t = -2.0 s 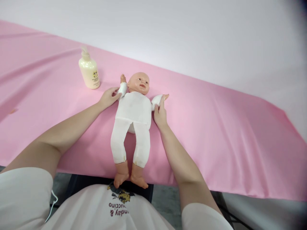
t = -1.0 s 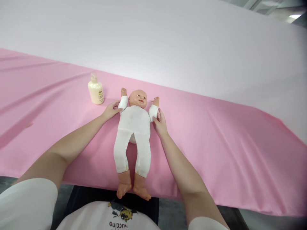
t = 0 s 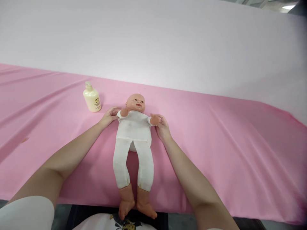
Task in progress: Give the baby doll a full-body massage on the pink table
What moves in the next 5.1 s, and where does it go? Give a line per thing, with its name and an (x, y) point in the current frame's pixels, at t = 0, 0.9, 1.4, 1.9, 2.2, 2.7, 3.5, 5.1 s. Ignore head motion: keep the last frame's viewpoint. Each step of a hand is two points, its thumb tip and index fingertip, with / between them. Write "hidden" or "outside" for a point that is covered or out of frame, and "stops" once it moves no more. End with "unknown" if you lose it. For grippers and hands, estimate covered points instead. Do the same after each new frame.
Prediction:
left hand: (121, 117)/(120, 109) (121, 114)/(120, 111) (118, 117)/(117, 113) (120, 120)/(117, 116) (121, 115)/(118, 109) stops
right hand: (154, 121)/(156, 117) (152, 119)/(152, 115) (153, 124)/(156, 120) (152, 125)/(156, 125) (153, 122)/(155, 119) (155, 119)/(157, 113) (153, 123)/(157, 116) (152, 120)/(155, 112)

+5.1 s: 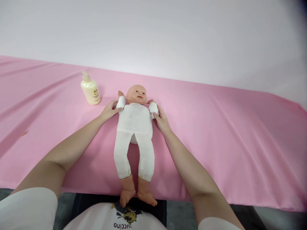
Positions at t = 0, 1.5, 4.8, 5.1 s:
left hand: (122, 109)/(120, 103) (122, 108)/(113, 94) (123, 108)/(118, 93) (123, 108)/(116, 93)

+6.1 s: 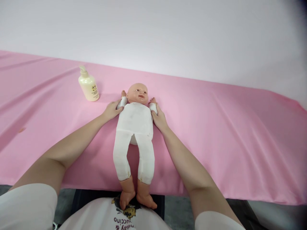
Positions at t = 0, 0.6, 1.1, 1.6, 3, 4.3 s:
baby doll in white outfit: (134, 128) (134, 129) (134, 129) (134, 129) (133, 125) (133, 121)
left hand: (123, 107)/(123, 99) (122, 106)/(120, 93) (122, 115)/(124, 109) (121, 119)/(116, 117) (123, 104)/(121, 99) (95, 97)/(100, 98)
right hand: (150, 110)/(156, 101) (155, 109)/(157, 97) (151, 119)/(151, 111) (151, 125)/(158, 123) (155, 109)/(158, 101) (167, 121)/(169, 122)

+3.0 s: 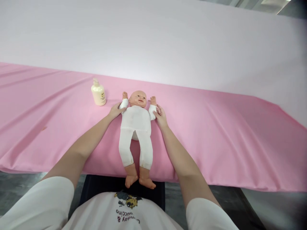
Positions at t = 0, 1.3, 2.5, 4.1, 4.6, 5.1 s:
left hand: (126, 108)/(125, 104) (103, 102)/(107, 103) (113, 106)/(105, 99) (118, 106)/(110, 99) (125, 112)/(123, 105) (130, 118)/(131, 112)
right hand: (153, 112)/(156, 106) (164, 121)/(165, 122) (161, 163)/(167, 146) (143, 169)/(153, 162) (149, 150)/(158, 147) (147, 145)/(154, 140)

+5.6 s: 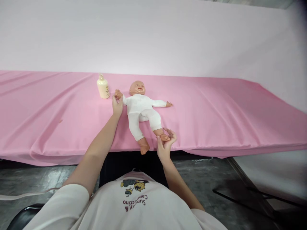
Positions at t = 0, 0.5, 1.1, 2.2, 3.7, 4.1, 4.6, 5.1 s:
left hand: (122, 95)/(118, 93) (127, 99)/(123, 93) (134, 105)/(135, 101) (124, 97)/(120, 92) (123, 96)/(118, 92) (124, 96)/(119, 92) (132, 103)/(132, 98) (133, 105)/(134, 100)
right hand: (158, 136)/(169, 131) (159, 129)/(169, 124) (154, 121)/(158, 121) (159, 129)/(167, 124) (158, 136)/(165, 132) (161, 128)/(169, 123) (164, 119)/(161, 114) (156, 115)/(153, 112)

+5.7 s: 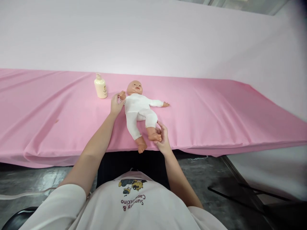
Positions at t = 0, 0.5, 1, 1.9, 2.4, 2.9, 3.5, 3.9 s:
left hand: (125, 100)/(122, 95) (118, 96)/(112, 90) (130, 105)/(131, 100) (120, 96)/(115, 92) (117, 96)/(108, 91) unknown
right hand: (154, 141)/(158, 122) (165, 130)/(158, 120) unknown

